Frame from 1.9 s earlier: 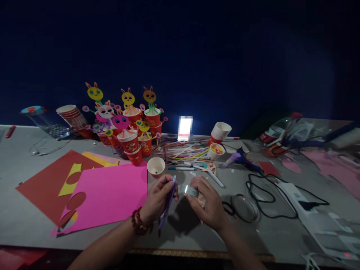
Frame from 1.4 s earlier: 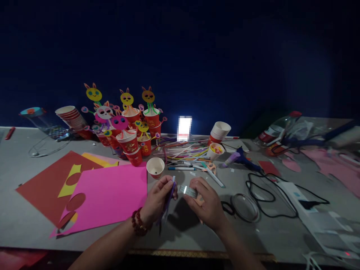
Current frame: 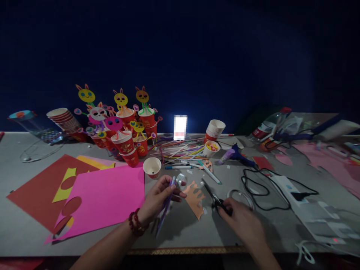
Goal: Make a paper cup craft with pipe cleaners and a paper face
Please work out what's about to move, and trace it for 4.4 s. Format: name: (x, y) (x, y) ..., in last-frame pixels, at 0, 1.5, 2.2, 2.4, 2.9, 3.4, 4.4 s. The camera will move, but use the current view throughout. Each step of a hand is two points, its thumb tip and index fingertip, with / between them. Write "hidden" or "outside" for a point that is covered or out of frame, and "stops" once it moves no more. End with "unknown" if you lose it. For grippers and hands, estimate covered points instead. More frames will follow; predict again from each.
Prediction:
bundle of purple and pale blue straws: (166, 205) (172, 209) (169, 207) (169, 200) (176, 213) (183, 205) (159, 195)
small clear tape roll: (181, 182) (184, 184) (189, 190) (190, 185) (191, 182) (190, 182) (195, 185)
black-handled scissors: (215, 200) (204, 203) (205, 184) (207, 183) (203, 188) (197, 189) (214, 182)
left hand: (176, 185)/(174, 185) (177, 187)/(176, 187) (176, 190)/(173, 190) (170, 185)/(170, 185) (178, 203)/(179, 200) (178, 204)/(184, 207) (180, 204)/(190, 204)
right hand: (221, 206)/(224, 209) (199, 211)/(198, 206) (191, 190)/(195, 179) (192, 189)/(198, 180) (189, 189)/(200, 181) (187, 188)/(196, 180) (197, 183)/(204, 179)

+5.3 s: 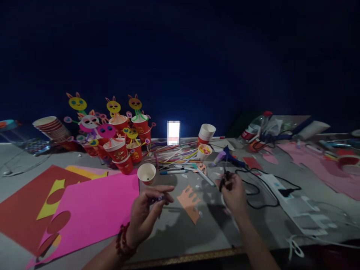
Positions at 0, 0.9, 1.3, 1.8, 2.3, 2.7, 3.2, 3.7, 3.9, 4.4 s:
bundle of purple and pale blue straws: (157, 200) (166, 216) (165, 215) (166, 215) (167, 220) (168, 223) (167, 211) (166, 214) (166, 212) (170, 211)
black-handled scissors: (225, 176) (206, 194) stops
left hand: (161, 199)/(161, 199) (173, 192)/(169, 190) (170, 193)/(167, 191) (171, 197)/(168, 193) (169, 203)/(171, 197) (170, 205)/(172, 203) (167, 187)/(166, 187) (169, 189)/(167, 191) (168, 187)/(167, 188) (169, 188)/(167, 187)
right hand: (216, 180)/(224, 175) (212, 200)/(214, 199) (213, 197)/(215, 197) (176, 196)/(176, 192) (171, 202)/(172, 188) (173, 204)/(164, 189) (167, 198)/(171, 200) (168, 203)/(172, 202) (168, 200)/(172, 199) (166, 197)/(175, 199)

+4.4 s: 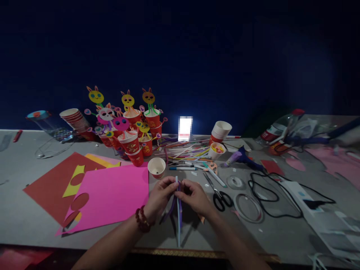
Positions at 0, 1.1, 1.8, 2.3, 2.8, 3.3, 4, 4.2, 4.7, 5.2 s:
bundle of purple and pale blue straws: (178, 206) (177, 208) (175, 210) (173, 210) (179, 205) (181, 204) (183, 205) (184, 206) (185, 198) (188, 192)
left hand: (178, 183)/(176, 183) (179, 184)/(175, 183) (178, 182)/(175, 185) (178, 182)/(176, 186) (180, 186)/(176, 187) (181, 187)/(180, 187) (183, 188)/(181, 190) (184, 189)/(181, 189) (190, 197)/(184, 192) (197, 204)/(191, 202)
right hand: (175, 192)/(184, 195) (177, 189)/(183, 196) (178, 188)/(180, 197) (178, 189)/(178, 197) (181, 186)/(183, 195) (182, 187)/(183, 184) (183, 186)/(188, 186) (183, 184)/(187, 184) (184, 182)/(186, 181) (188, 182)/(187, 183)

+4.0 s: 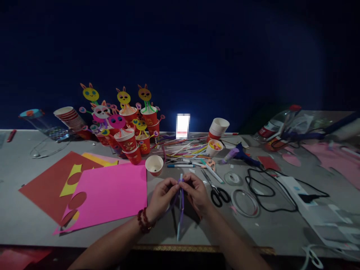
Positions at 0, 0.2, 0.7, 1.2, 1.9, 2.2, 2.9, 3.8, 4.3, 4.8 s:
bundle of purple and pale blue straws: (181, 202) (182, 203) (182, 195) (186, 189) (200, 176) (196, 181) (188, 190) (193, 189) stops
red paper cup with white inside and punched holes: (154, 165) (154, 165) (154, 165) (154, 165) (158, 170) (178, 185) (177, 186) stops
left hand: (181, 185)/(179, 187) (182, 186)/(179, 186) (187, 194)/(182, 189) (194, 201)/(189, 199) (162, 177)/(158, 161) (175, 197)/(178, 174) (175, 198)/(178, 176) (176, 200)/(176, 177) stops
right hand: (181, 183)/(185, 183) (181, 181)/(185, 182) (182, 179)/(184, 178) (186, 179)/(184, 180) (205, 173)/(201, 171) (197, 183)/(192, 181) (186, 193)/(180, 188) (188, 189)/(184, 189) (188, 187)/(185, 188) (187, 186)/(184, 186)

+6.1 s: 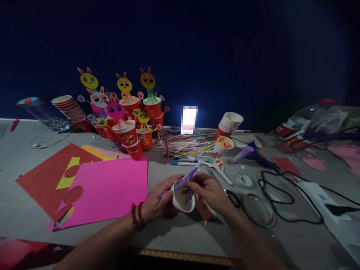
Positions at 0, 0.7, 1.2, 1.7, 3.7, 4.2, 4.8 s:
bundle of purple and pale blue straws: (184, 182) (182, 185) (184, 185) (185, 183) (184, 182) (175, 171) (173, 169)
red paper cup with white inside and punched holes: (182, 197) (182, 196) (182, 197) (182, 195) hidden (171, 185) (168, 183)
right hand: (186, 183)/(184, 185) (187, 187)/(188, 192) (185, 189)/(183, 191) (194, 177)/(193, 177) (186, 181)/(186, 184) (187, 179)/(187, 182) (183, 190)/(190, 193)

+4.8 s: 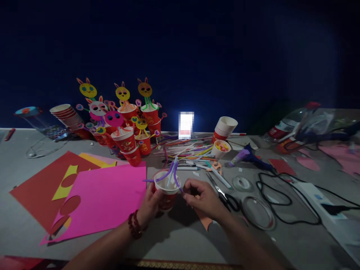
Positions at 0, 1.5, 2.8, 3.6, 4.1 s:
bundle of purple and pale blue straws: (171, 174) (171, 174) (177, 176) (184, 174) (180, 178)
red paper cup with white inside and punched holes: (167, 189) (169, 191) (174, 192) (183, 196) (184, 198)
left hand: (163, 187)/(166, 175) (163, 190)/(166, 175) (171, 196)/(173, 177) (166, 197)/(172, 180) (168, 200)/(174, 191)
right hand: (182, 196)/(189, 199) (181, 190)/(185, 194) (182, 195)/(179, 174) (189, 199)/(184, 167) (192, 202)/(184, 167)

